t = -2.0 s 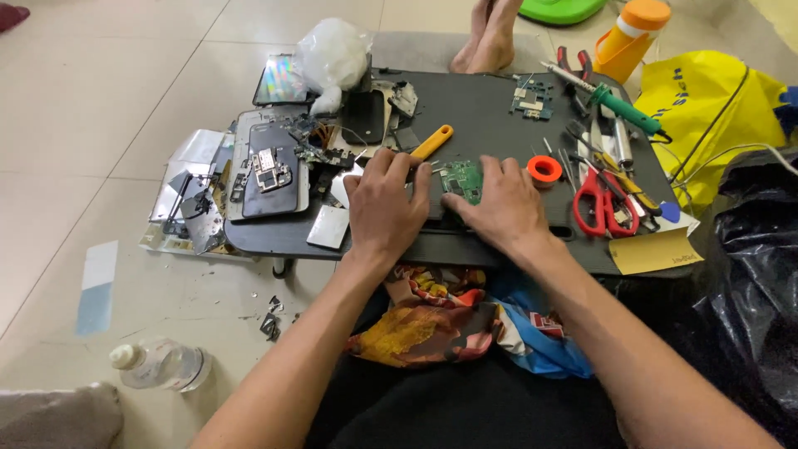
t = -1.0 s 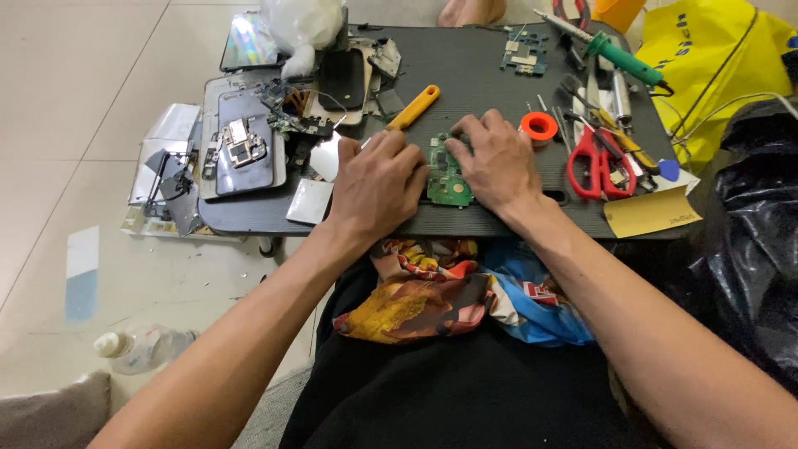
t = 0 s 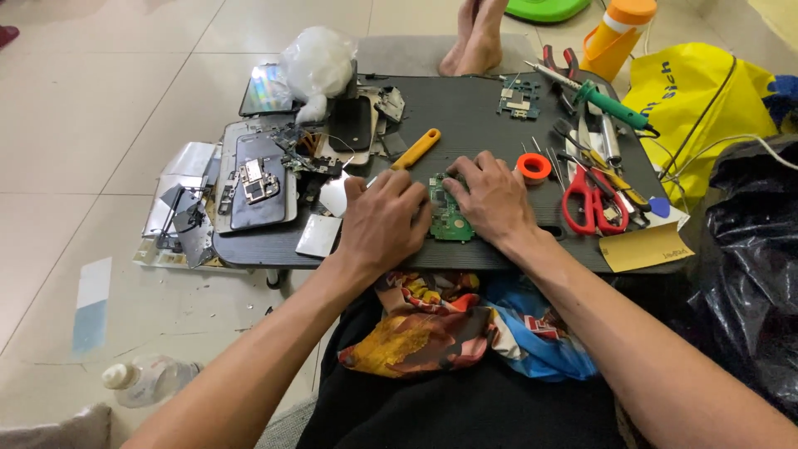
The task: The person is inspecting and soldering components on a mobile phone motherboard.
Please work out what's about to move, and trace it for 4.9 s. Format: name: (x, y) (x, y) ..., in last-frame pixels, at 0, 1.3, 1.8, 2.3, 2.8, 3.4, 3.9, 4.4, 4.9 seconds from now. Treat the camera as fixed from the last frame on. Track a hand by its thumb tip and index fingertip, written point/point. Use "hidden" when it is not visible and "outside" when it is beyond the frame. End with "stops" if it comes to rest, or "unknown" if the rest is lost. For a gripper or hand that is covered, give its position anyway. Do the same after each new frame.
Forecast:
left hand: (429, 201)/(417, 204) (432, 198)/(417, 201) (433, 206)/(419, 204) (441, 212)/(425, 212) (437, 205)/(426, 207) stops

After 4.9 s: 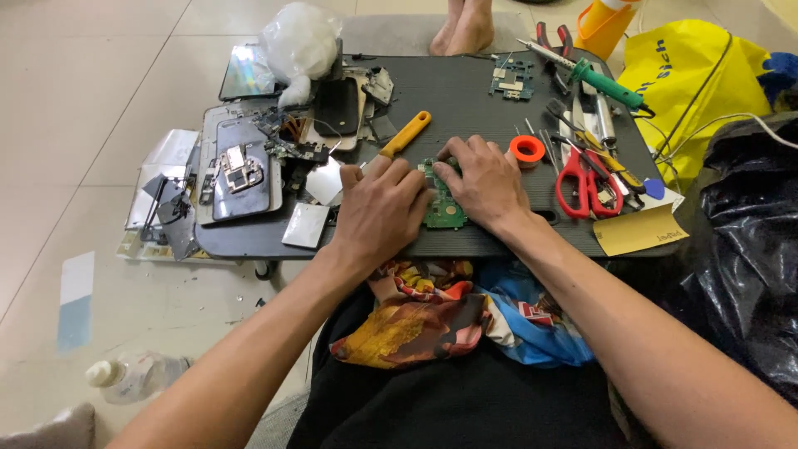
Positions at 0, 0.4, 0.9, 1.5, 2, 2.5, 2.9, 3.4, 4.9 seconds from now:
metal tweezers: hidden hidden (425, 186) (414, 181) (414, 183) (408, 178) (409, 176) (409, 172) hidden
left hand: (431, 190)/(416, 192) (426, 186)/(414, 188) (427, 194)/(415, 188) (418, 186)/(407, 181) (419, 190)/(408, 182) (410, 189)/(403, 178) (405, 189)/(402, 174) (403, 187)/(402, 171) (411, 191)/(406, 196)
right hand: (437, 161)/(445, 159) (437, 164)/(444, 159) (439, 162)/(445, 158) (456, 184)/(431, 155) (437, 200)/(443, 170) (456, 224)/(424, 172) (452, 222)/(434, 168) (453, 220)/(431, 153) (435, 203)/(459, 167)

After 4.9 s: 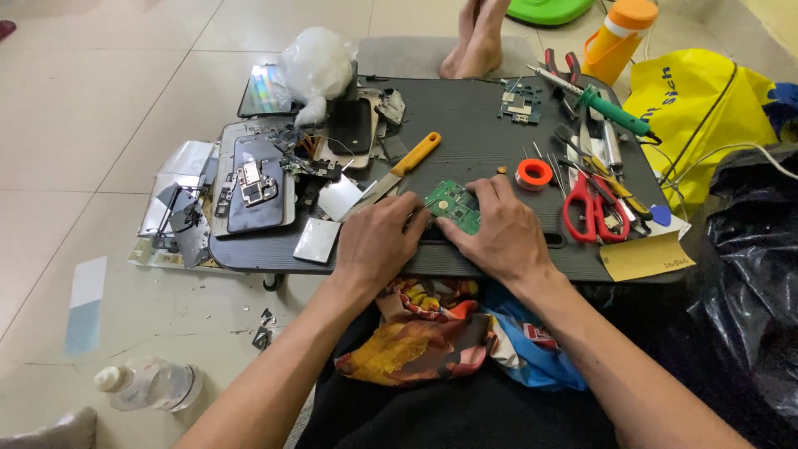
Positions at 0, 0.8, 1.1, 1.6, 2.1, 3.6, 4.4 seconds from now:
left hand: (422, 211)/(417, 216) (419, 204)/(410, 222) (425, 208)/(415, 222) (426, 208)/(421, 224) (428, 207)/(419, 213) (425, 200)/(424, 194) (417, 200)/(407, 206)
right hand: (445, 223)/(470, 189) (443, 223)/(471, 192) (443, 220)/(470, 193) (442, 222)/(468, 193) (443, 220)/(468, 190) (445, 221)/(461, 183) (440, 212)/(453, 183)

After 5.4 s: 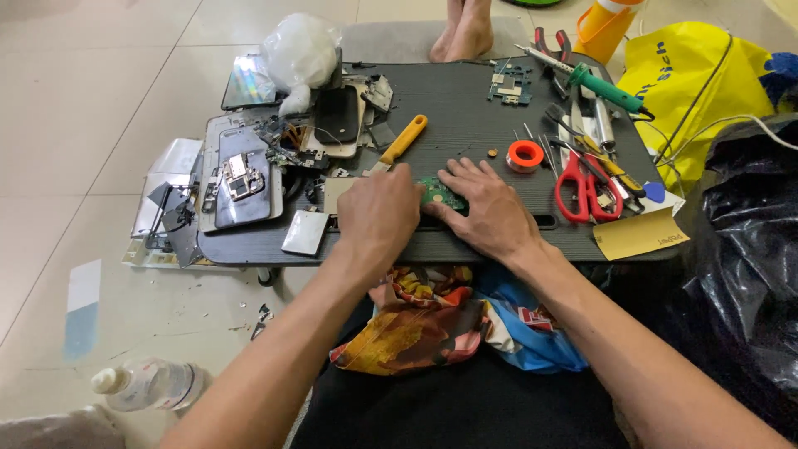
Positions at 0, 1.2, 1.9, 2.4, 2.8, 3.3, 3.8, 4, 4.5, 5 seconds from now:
left hand: (417, 190)/(400, 192) (405, 185)/(402, 175) (409, 175)/(402, 176) (410, 174)/(402, 181) (409, 172)/(400, 178) (409, 176)/(401, 183) (408, 174)/(397, 181) stops

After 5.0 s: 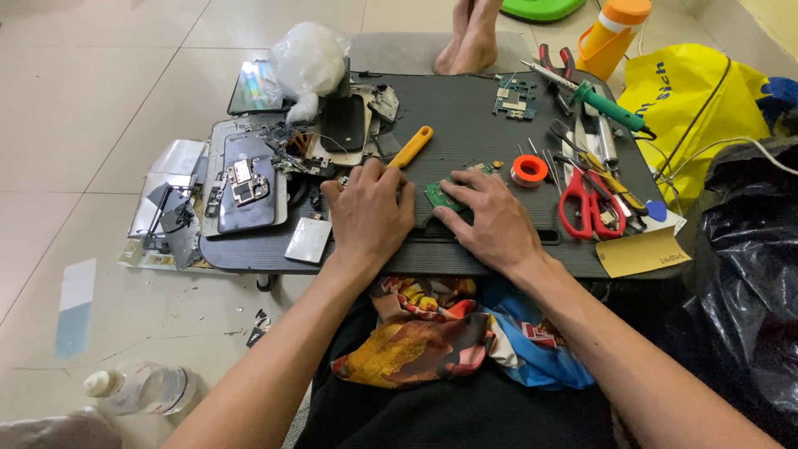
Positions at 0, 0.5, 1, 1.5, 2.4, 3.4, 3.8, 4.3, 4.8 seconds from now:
left hand: (408, 185)/(400, 186) (406, 190)/(401, 190) (412, 191)/(406, 191) (422, 192)/(413, 196) (423, 191)/(413, 193) (422, 191)/(413, 192) (424, 192)/(410, 196) (427, 198)/(418, 200) (425, 189)/(414, 184)

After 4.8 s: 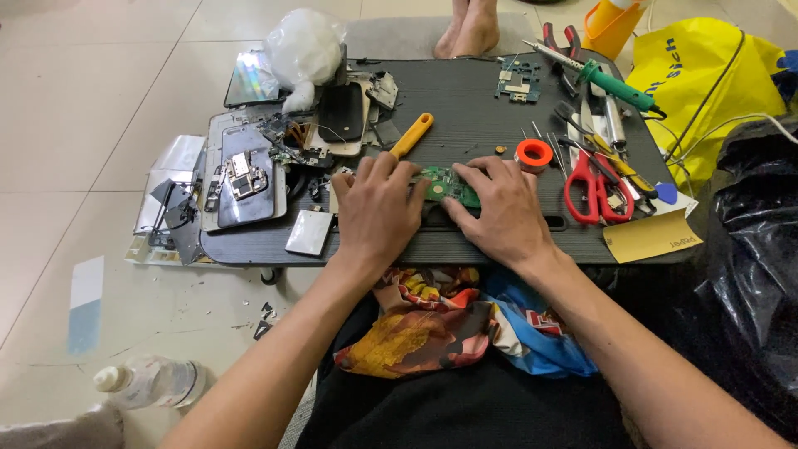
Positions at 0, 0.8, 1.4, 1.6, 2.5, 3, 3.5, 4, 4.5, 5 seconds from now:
metal tweezers: hidden (420, 177) hidden hidden (387, 191) stops
green-handled soldering iron: (600, 77) (600, 77) (598, 79) (592, 71) (544, 130) (460, 139) (342, 109) (345, 157) (348, 167) (348, 168)
left hand: (425, 178)/(414, 173) (419, 188)/(411, 178) (439, 214)/(430, 177) (440, 214)/(429, 176) (485, 199)/(475, 170) (483, 167)/(471, 129) (353, 99)/(359, 83) (317, 132)/(357, 146) (326, 139)/(357, 157) (327, 140)/(358, 157)
right hand: (450, 200)/(455, 168) (644, 107)/(657, 88) (635, 105)/(639, 100) (632, 109)/(636, 97) (569, 163)/(574, 152) (479, 199)/(483, 171) (468, 214)/(489, 169) (479, 198)/(490, 170) stops

